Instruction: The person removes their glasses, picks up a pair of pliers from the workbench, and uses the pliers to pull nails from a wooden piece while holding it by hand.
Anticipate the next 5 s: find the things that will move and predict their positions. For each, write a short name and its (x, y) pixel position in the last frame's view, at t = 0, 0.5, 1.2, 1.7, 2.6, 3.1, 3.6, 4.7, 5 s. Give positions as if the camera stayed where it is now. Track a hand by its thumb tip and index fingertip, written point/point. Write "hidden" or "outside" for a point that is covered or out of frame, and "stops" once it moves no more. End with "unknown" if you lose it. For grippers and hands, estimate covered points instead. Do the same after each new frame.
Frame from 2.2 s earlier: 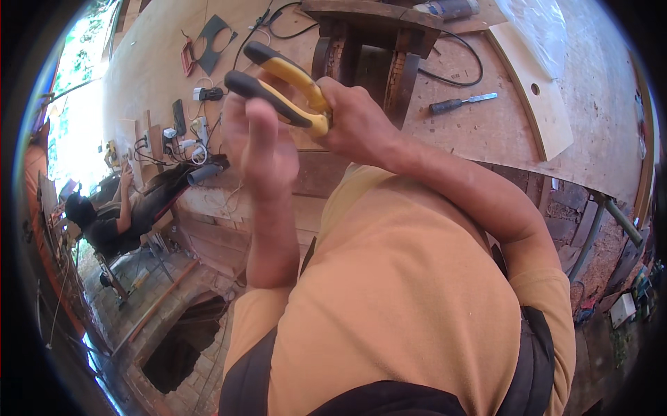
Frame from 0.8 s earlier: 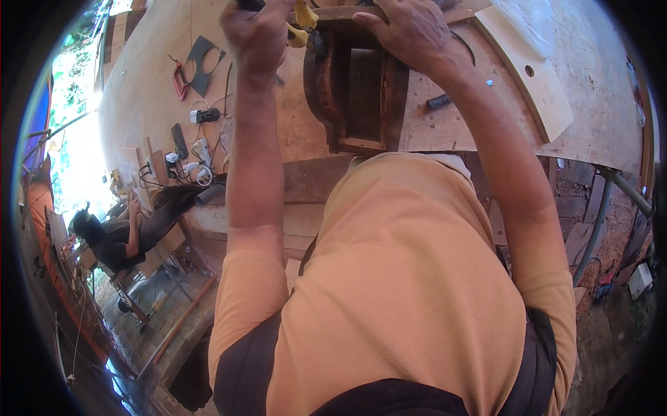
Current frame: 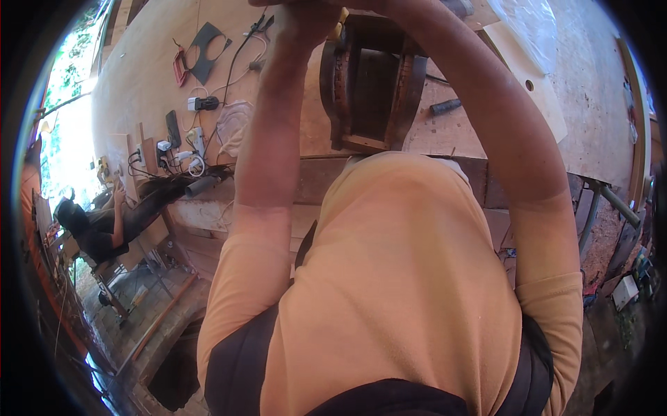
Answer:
yellow and black pliers: (342, 19) (303, 62) (337, 80) (338, 88) (335, 101) (325, 119) (312, 198) (325, 209) (341, 170)
left hand: outside (378, 38)/(353, 12) (378, 126)/(348, 126) (372, 146)/(339, 140) (302, 145)/(312, 125) (346, 158)/(340, 143) (324, 221)/(322, 217) (338, 237)/(334, 226) (354, 203)/(351, 189)
right hand: (269, 4)/outside (272, 77)/(291, 31) (337, 127)/(356, 97) (327, 81)/(320, 99) (320, 98)/(324, 122) (312, 130)/(324, 127) (332, 191)/(338, 169) (356, 198)/(349, 178) (340, 177)/(347, 170)

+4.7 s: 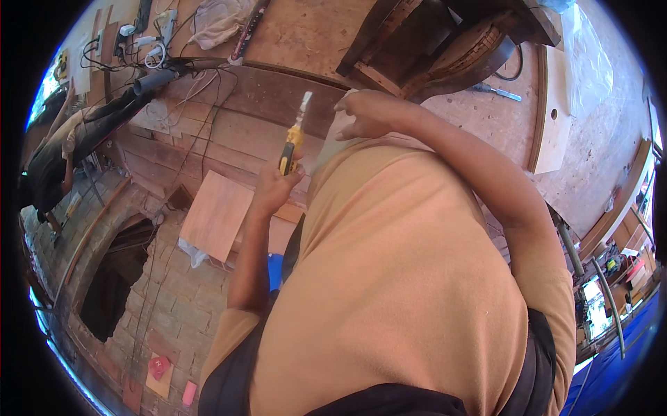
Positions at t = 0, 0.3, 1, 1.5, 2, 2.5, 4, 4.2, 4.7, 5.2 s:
yellow and black pliers: (294, 137) (334, 100) (344, 85) (346, 83) (351, 82) (355, 80) (352, 51) (352, 48) (327, 80) (321, 85)
left hand: (301, 174)/(298, 159) (338, 143)/(336, 125) (346, 130)/(341, 111) (351, 106)/(335, 99) (358, 117)/(342, 108) (356, 100)/(350, 94) (332, 117)/(330, 108) (334, 118)/(325, 109) (314, 110)/(320, 110) (336, 146)/(310, 81)
right hand: (340, 137)/(336, 111) (338, 110)/(341, 103) (341, 97)/(344, 88) (348, 97)/(354, 82) outside outside (324, 103)/(300, 86) (318, 97)/(302, 82) (317, 99)/(313, 85) (318, 84)/(313, 68)

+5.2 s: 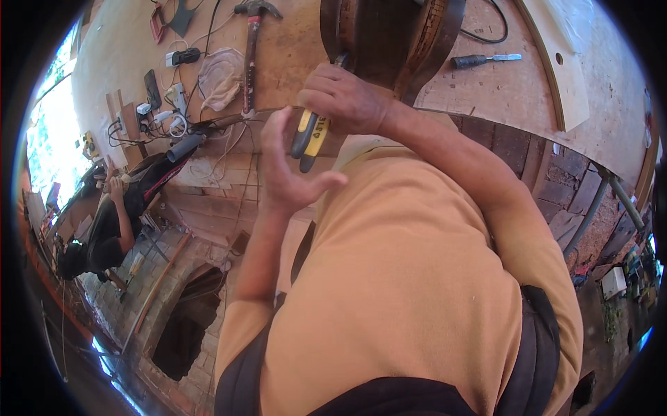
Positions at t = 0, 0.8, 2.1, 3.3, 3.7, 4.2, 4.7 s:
yellow and black pliers: (318, 116) (326, 55) (298, 141) (305, 161) (307, 160) (327, 106) (322, 99)
left hand: (344, 168)/(302, 118) (313, 23)/(318, 19) (184, 180)/(256, 133) (316, 186)/(318, 172) (322, 184)/(322, 174) (345, 130)/(343, 126) (340, 113)/(342, 112)
right hand: (316, 116)/(303, 105) (357, 56)/(356, 21) (352, 119)/(349, 119) (359, 109)/(355, 96) (352, 120)/(352, 107) (346, 103)/(347, 94) (337, 101)/(336, 91)

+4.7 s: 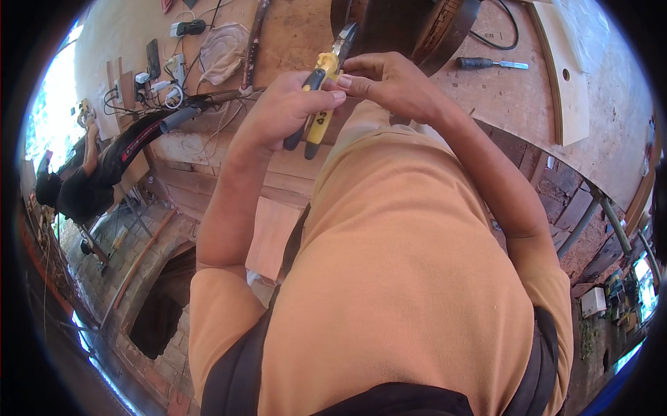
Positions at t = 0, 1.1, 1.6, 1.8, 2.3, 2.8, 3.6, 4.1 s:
yellow and black pliers: (324, 79) (326, 85) (340, 74) (346, 76) (353, 73) (355, 71) (344, 83) (294, 175)
left hand: (341, 94)/(342, 94) (348, 112)/(338, 122) (356, 116)/(348, 113) (359, 108)/(355, 102) (364, 98)/(364, 85) (365, 96)/(360, 83) (351, 123)/(364, 110) (310, 192)/(306, 194)
right hand: (339, 82)/(339, 74) (314, 61)/(327, 84) (313, 89)/(327, 101) (321, 89)/(337, 92) (330, 90)/(355, 85) (334, 93)/(357, 80) outside outside

